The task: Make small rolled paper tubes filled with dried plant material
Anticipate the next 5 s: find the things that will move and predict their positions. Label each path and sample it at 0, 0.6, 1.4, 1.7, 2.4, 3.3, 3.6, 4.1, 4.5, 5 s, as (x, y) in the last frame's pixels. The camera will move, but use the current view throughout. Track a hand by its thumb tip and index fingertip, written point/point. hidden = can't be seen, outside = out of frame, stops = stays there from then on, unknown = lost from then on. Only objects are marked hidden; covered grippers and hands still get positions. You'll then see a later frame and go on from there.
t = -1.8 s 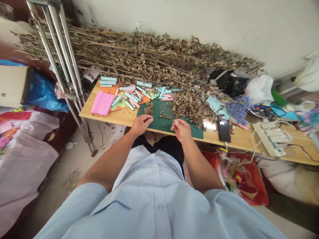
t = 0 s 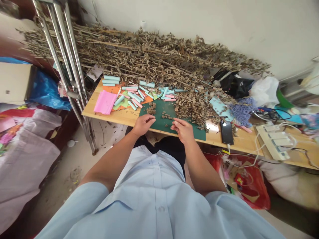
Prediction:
small dried leaf wad: (174, 119) (178, 119) (169, 112) (166, 112) hidden hidden hidden hidden hidden hidden
small dried leaf wad: (166, 125) (166, 125) (166, 125) (166, 125) (166, 125) (174, 120) (177, 118) (177, 119) (178, 118) (179, 117)
right hand: (174, 122)/(175, 119) (178, 121)/(180, 120) (170, 112)/(167, 109) (168, 112)/(165, 113) (165, 128)/(164, 125) (174, 120)/(176, 121) (177, 119)/(176, 118) (177, 120)/(177, 118) (179, 120)/(178, 117) (183, 116)/(180, 117)

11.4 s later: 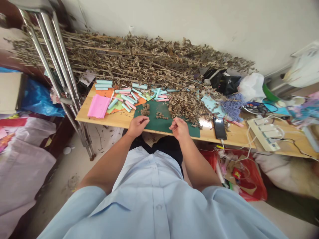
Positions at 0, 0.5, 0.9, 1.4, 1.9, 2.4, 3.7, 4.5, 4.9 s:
light blue paper tube: (158, 93) (158, 93) (158, 93) (158, 93) (158, 93) (158, 93) hidden (155, 114) (154, 116)
small dried leaf wad: (174, 119) (173, 118) (174, 118) (173, 119) (169, 119) (167, 122) (162, 126) (164, 124) (164, 123)
left hand: (148, 120)/(149, 120) (149, 121)/(149, 119) (148, 120)/(149, 120) (148, 121)/(148, 119) (148, 120)/(148, 119) (148, 120)/(148, 120) (158, 97)/(159, 98) (158, 119)/(157, 116) (154, 119)/(155, 112)
right hand: (175, 116)/(175, 120) (175, 117)/(174, 117) (175, 116)/(174, 118) (172, 118)/(172, 120) (169, 119)/(168, 121) (166, 123)/(165, 123) (162, 126)/(161, 126) (163, 124)/(163, 123) (163, 123)/(163, 122)

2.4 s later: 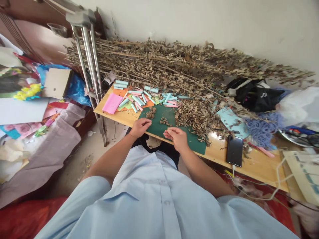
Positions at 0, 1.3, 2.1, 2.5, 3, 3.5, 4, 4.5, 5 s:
light blue paper tube: (167, 98) hidden (157, 120) (156, 120) (158, 127) stops
left hand: (151, 124)/(151, 123) (167, 102)/(168, 103) (157, 125)/(158, 122) (154, 124)/(158, 117) (158, 128)/(157, 126) (158, 128)/(159, 127) (159, 128)/(161, 126) (160, 129)/(159, 129) (160, 129)/(160, 129)

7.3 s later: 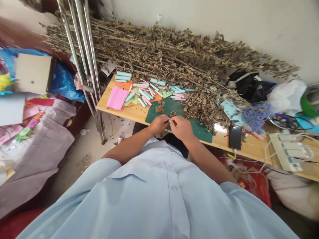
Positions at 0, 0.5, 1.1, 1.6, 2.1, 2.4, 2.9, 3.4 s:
right hand: (172, 122)/(170, 122) (174, 123)/(169, 119) (187, 121)/(185, 119) (183, 119)/(181, 118) (183, 120)/(181, 119) (184, 119)/(181, 119) (184, 119)/(182, 118) (174, 121)/(170, 122)

